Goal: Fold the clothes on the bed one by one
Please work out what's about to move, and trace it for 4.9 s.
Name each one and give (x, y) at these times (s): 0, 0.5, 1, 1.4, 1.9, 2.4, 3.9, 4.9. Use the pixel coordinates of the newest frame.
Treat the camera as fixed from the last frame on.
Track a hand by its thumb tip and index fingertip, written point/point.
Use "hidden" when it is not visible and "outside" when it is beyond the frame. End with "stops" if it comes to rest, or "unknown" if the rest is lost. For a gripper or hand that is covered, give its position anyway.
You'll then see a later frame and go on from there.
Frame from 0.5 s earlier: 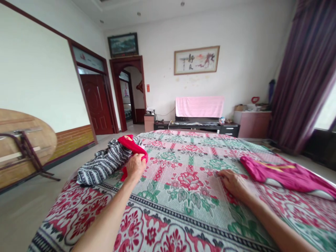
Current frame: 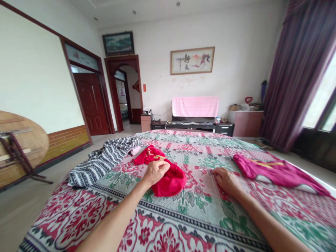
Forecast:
red printed T-shirt: (163, 173) (163, 173) (164, 173) (183, 170) (190, 172) (185, 168) (180, 166) (186, 172)
left hand: (168, 166)/(170, 169) (152, 170)/(155, 163) (152, 169)/(154, 163) (148, 168)/(149, 160) (148, 166)/(151, 164) unknown
right hand: (218, 175)/(212, 173) (194, 177)/(190, 168) (186, 188)/(177, 182) (211, 168)/(205, 163) (214, 163)/(211, 158) (219, 174)/(216, 171) (214, 175)/(210, 174) (204, 160)/(197, 154)

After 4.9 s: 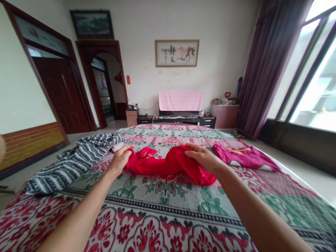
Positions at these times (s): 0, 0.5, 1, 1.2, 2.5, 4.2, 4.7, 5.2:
red printed T-shirt: (168, 165) (173, 177) (164, 175) (163, 175) (167, 169) (163, 163) stops
left hand: (132, 153)/(135, 147) (152, 173)/(158, 175) (136, 172)/(139, 175) (141, 166)/(146, 166) (136, 179)/(140, 171) (130, 161)/(132, 158) (128, 166)/(131, 164) (136, 186)/(137, 178)
right hand: (184, 151)/(179, 146) (191, 154)/(185, 152) (202, 159)/(199, 159) (184, 167)/(179, 162) (199, 168)/(194, 163) (200, 156)/(199, 154) (194, 162)/(191, 164) (203, 166)/(200, 161)

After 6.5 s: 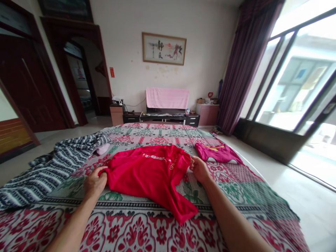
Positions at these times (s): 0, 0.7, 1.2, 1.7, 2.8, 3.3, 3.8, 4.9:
red printed T-shirt: (150, 174) (149, 175) (147, 174) (148, 173) (149, 164) (150, 162) (151, 160) (151, 166)
left hand: (103, 173)/(107, 168) (104, 173)/(107, 168) (104, 173)/(107, 168) (104, 172)/(107, 168) (111, 174)/(111, 166) (101, 168)/(102, 161) unknown
right hand: (192, 158)/(192, 160) (181, 175)/(177, 173) (166, 202)/(163, 197) (172, 173)/(172, 177) (184, 158)/(181, 158) (192, 158)/(190, 157) (193, 158)/(190, 157) (186, 165)/(185, 162)

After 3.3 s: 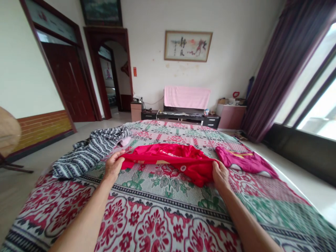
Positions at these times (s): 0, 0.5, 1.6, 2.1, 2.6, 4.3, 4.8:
red printed T-shirt: (168, 159) (169, 158) (169, 163) (169, 159) (169, 131) (171, 129) (169, 156)
right hand: (213, 162)/(210, 160) (214, 162)/(210, 161) (206, 168)/(205, 165) (220, 154)/(217, 158) unknown

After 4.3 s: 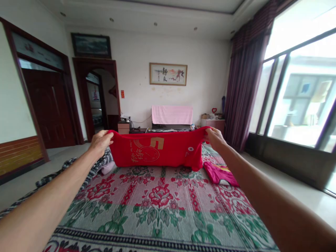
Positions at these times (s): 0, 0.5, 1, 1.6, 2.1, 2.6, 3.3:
red printed T-shirt: (158, 148) (156, 179) (157, 184) (156, 191) stops
folded magenta garment with yellow trim: (220, 174) (220, 174) (220, 174) (220, 174) (220, 174) (220, 174) (231, 174)
right hand: (204, 130)/(203, 130) (206, 189)/(206, 193) (208, 208)/(205, 215) (204, 207)/(199, 208) (204, 180)/(209, 188) (212, 179)/(211, 182) (244, 181)/(258, 184)

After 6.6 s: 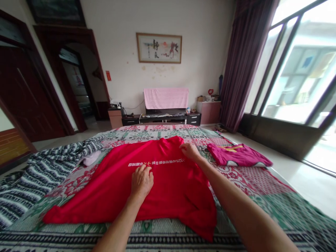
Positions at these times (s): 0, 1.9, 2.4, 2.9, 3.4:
left hand: (151, 172)/(152, 169) (151, 172)/(152, 169) (151, 172)/(152, 169) (150, 172)/(152, 169) (140, 181)/(142, 176)
right hand: (182, 150)/(179, 149) (198, 149)/(196, 153) (202, 153)/(201, 152) (197, 153)/(193, 152) (202, 192)/(203, 191)

